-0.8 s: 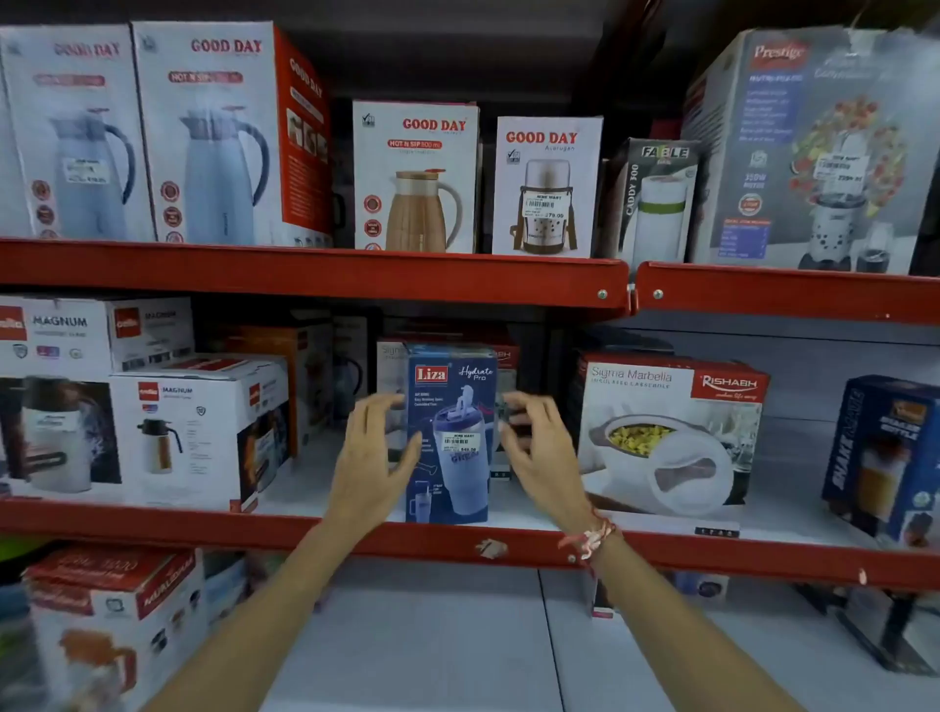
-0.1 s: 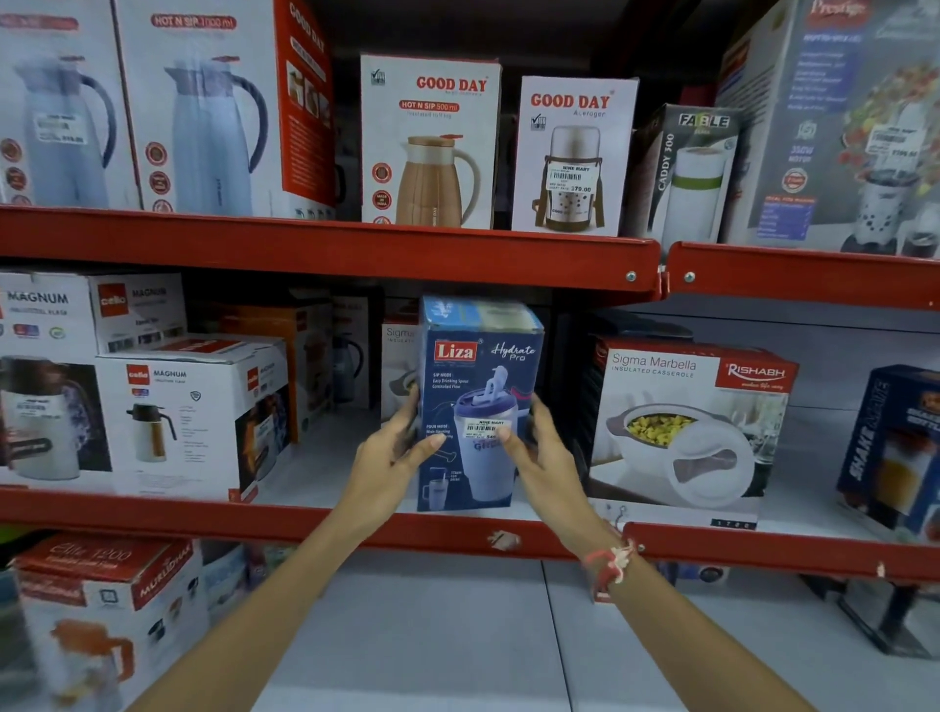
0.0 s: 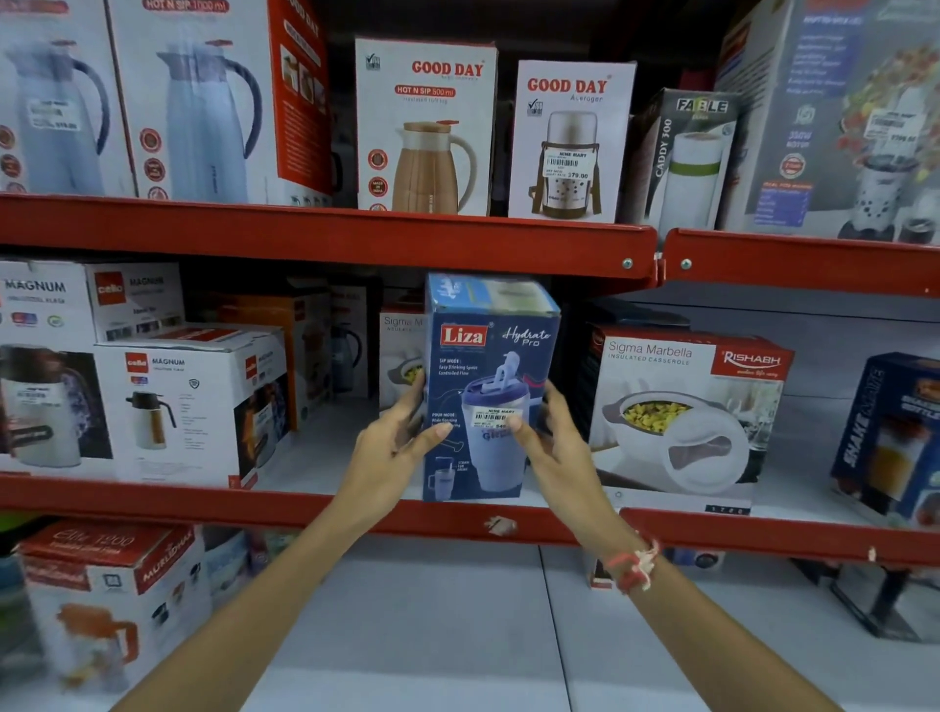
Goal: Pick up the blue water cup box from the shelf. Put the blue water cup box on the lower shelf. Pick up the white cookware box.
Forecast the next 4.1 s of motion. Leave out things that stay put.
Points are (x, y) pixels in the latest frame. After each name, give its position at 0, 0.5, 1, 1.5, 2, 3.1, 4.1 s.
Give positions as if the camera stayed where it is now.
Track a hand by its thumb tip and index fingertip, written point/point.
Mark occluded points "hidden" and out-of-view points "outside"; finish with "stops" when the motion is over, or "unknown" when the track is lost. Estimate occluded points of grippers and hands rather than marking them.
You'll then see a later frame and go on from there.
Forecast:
blue Liza water cup box: (486, 391) (580, 503) (592, 651) (561, 671) (550, 680) (555, 645) (555, 645)
white Rishabh casserole box: (683, 423) (683, 423) (683, 423) (683, 423) (683, 423) (683, 421) (680, 448)
left hand: (447, 428)/(427, 368) (530, 572)/(508, 486) outside/(531, 647) outside/(513, 672) outside/(488, 666) (623, 437)/(597, 403) (555, 476)/(542, 418)
right hand: (509, 416)/(529, 371) (617, 556)/(631, 492) (626, 707)/(644, 648) outside/(600, 680) outside/(595, 674) (725, 439)/(732, 422) (799, 492)/(804, 426)

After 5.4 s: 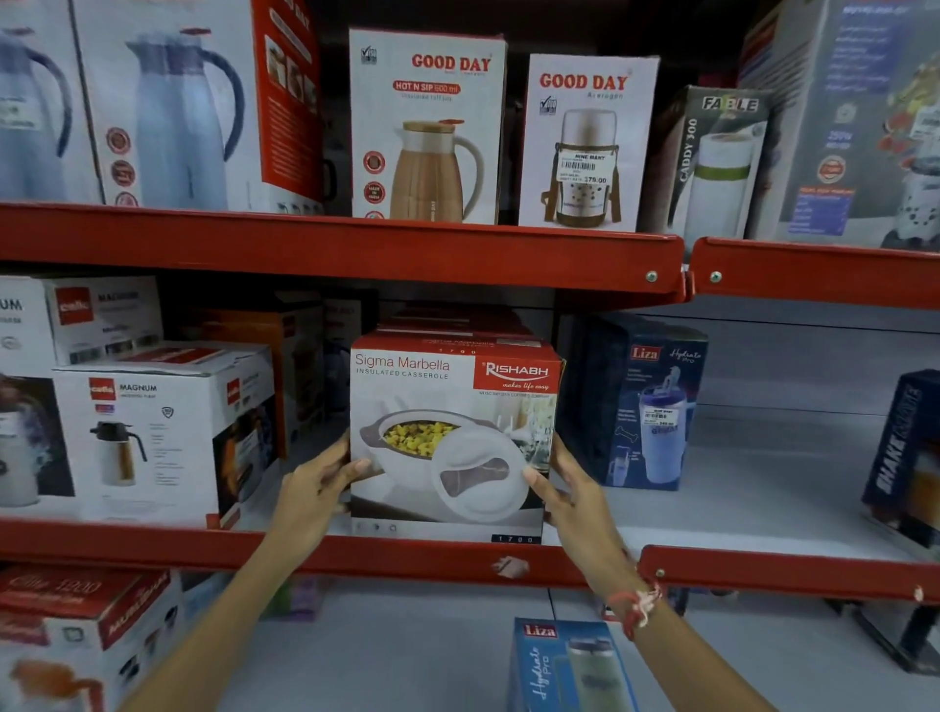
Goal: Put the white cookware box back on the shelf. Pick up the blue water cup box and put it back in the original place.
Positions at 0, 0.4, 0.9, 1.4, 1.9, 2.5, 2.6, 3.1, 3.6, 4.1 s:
blue Liza water cup box: (570, 678) (570, 678) (570, 678) outside outside (726, 521) (732, 497) (734, 464) (702, 440) (699, 447)
left hand: (367, 464)/(364, 425) (364, 467)/(357, 428) (402, 562)/(408, 544) outside outside/(536, 706) (673, 531)/(655, 484) (675, 489)/(664, 457) (701, 470)/(668, 424) (673, 430)/(657, 411) (681, 442)/(647, 416)
right hand: (522, 467)/(542, 422) (518, 468)/(539, 422) (575, 569)/(573, 549) outside/(597, 711) outside/(636, 710) (824, 528)/(788, 456) (848, 495)/(833, 418) (807, 460)/(786, 403) (746, 422)/(733, 400) (739, 440)/(729, 409)

